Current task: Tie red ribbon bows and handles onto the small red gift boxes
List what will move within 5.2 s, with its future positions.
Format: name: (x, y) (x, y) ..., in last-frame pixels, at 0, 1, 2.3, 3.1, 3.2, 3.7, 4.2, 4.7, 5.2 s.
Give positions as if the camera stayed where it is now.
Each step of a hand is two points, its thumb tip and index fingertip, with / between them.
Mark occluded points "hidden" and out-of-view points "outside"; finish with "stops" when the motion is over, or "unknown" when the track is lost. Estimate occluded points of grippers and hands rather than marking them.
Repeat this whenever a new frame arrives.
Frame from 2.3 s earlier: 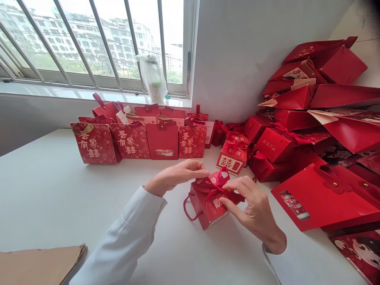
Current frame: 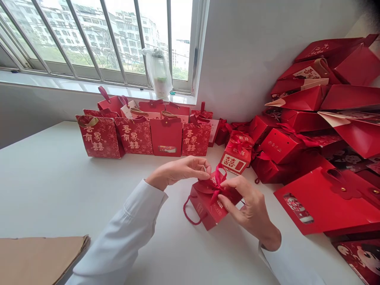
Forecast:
small red gift box with ribbon bow and cord handles: (211, 201) (213, 197) (212, 196) (221, 195) stops
left hand: (214, 179)/(209, 178) (217, 183)/(218, 185) (212, 173)/(213, 176) (213, 190)/(198, 187) (211, 189)/(199, 188) (205, 200)/(195, 194) (205, 220)/(196, 216) (200, 218)/(195, 212) (196, 216)/(195, 212)
right hand: (223, 194)/(221, 191) (232, 186)/(223, 187) (229, 200)/(220, 195) (239, 177)/(237, 177) (239, 178)/(236, 177) (225, 188)/(228, 173) (239, 173)/(233, 168) (230, 178)/(226, 181) (231, 173)/(229, 180)

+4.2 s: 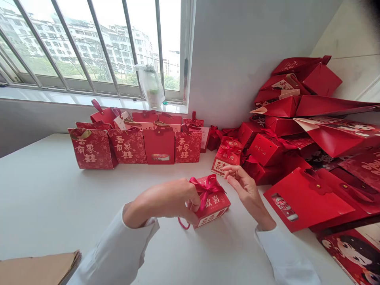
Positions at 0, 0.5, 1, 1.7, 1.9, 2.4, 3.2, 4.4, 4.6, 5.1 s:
left hand: (196, 224)/(187, 221) (192, 223)/(186, 217) (188, 222)/(186, 217) (204, 181)/(195, 189) (213, 175)/(207, 174) (209, 177)/(213, 179) (211, 172)/(212, 174) (204, 187)/(192, 189) (203, 189)/(189, 189) (204, 184)/(191, 185)
right hand: (228, 177)/(222, 173) (220, 183)/(216, 185) (221, 178)/(219, 184) (220, 176)/(215, 178) (221, 176)/(216, 173) (221, 187)/(221, 179) (231, 201)/(222, 196) (230, 181)/(221, 178) (222, 178)/(209, 178) (213, 186)/(214, 189)

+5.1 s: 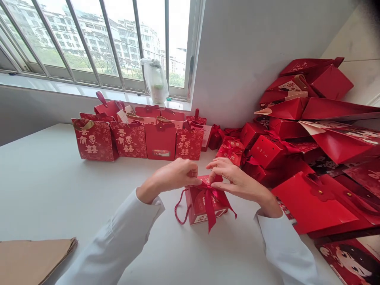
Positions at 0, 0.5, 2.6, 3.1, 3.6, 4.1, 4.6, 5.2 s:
small red gift box with ribbon bow and cord handles: (206, 201) (207, 200) (214, 203) (213, 199) stops
left hand: (202, 182)/(189, 182) (201, 185)/(196, 177) (220, 186)/(213, 202) (208, 177)/(203, 177) (207, 179)/(198, 182) (206, 179)/(197, 179) (205, 174)/(200, 173) (203, 177)/(200, 174)
right hand: (211, 185)/(212, 188) (213, 184)/(217, 190) (217, 182)/(222, 187) (221, 181)/(220, 180) (223, 175)/(223, 177) (228, 171)/(225, 172) (222, 176)/(220, 173) (222, 178)/(218, 173)

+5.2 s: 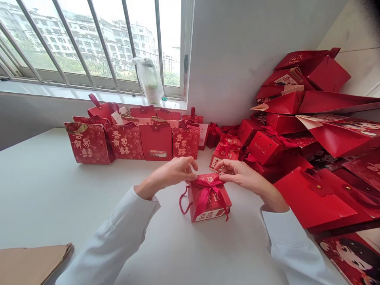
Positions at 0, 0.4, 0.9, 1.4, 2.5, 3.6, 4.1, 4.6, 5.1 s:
small red gift box with ribbon bow and cord handles: (209, 199) (208, 198) (207, 201) (206, 199) (202, 192) (214, 192) (203, 184) (236, 169) (239, 166)
left hand: (199, 177)/(196, 174) (193, 170)/(192, 170) (188, 193)/(186, 183) (174, 179)/(170, 176) (161, 175)/(161, 168) (179, 140)/(195, 144) (218, 144)/(218, 128) (207, 184)/(204, 129) (228, 188)/(208, 130)
right hand: (218, 177)/(215, 172) (223, 167)/(219, 165) (221, 195)/(214, 186) unknown

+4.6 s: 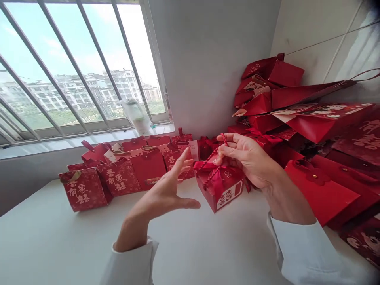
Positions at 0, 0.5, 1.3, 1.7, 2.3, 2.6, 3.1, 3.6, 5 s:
small red gift box with ribbon bow and cord handles: (220, 184) (222, 180) (216, 186) (219, 191) (222, 184) (236, 206) (234, 235) (235, 214) (237, 209)
left hand: (200, 205)/(188, 149) (223, 203)/(193, 149) (212, 208)/(198, 156) (212, 209)/(207, 163) (197, 205)/(198, 171) (198, 198)/(201, 177) (210, 233)/(221, 182) (217, 225)/(221, 174) (224, 204)/(229, 181)
right hand: (215, 148)/(220, 140) (236, 132)/(236, 128) (267, 111)/(228, 127) (284, 105)/(231, 122) (241, 135)/(227, 132) (239, 184)/(229, 167) (243, 203)/(232, 186) (226, 155)/(229, 148) (227, 152)/(232, 139)

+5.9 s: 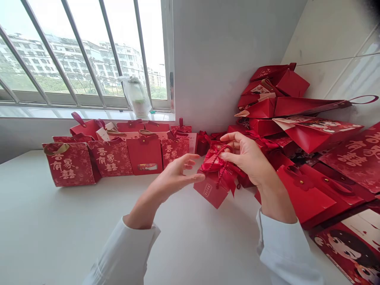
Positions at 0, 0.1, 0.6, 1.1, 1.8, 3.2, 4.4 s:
small red gift box with ribbon bow and cord handles: (216, 180) (215, 190) (198, 187) (193, 196) stops
left hand: (207, 176)/(202, 160) (207, 171)/(203, 158) (197, 165)/(200, 163) (187, 161)/(187, 161) (169, 169)/(166, 176) (185, 170)/(187, 168) (203, 179)/(193, 166)
right hand: (219, 155)/(220, 142) (215, 156)/(216, 145) (201, 161)/(200, 152) (200, 170)/(194, 159) (226, 167)/(222, 167) (208, 178)/(206, 178) (205, 178)/(205, 178)

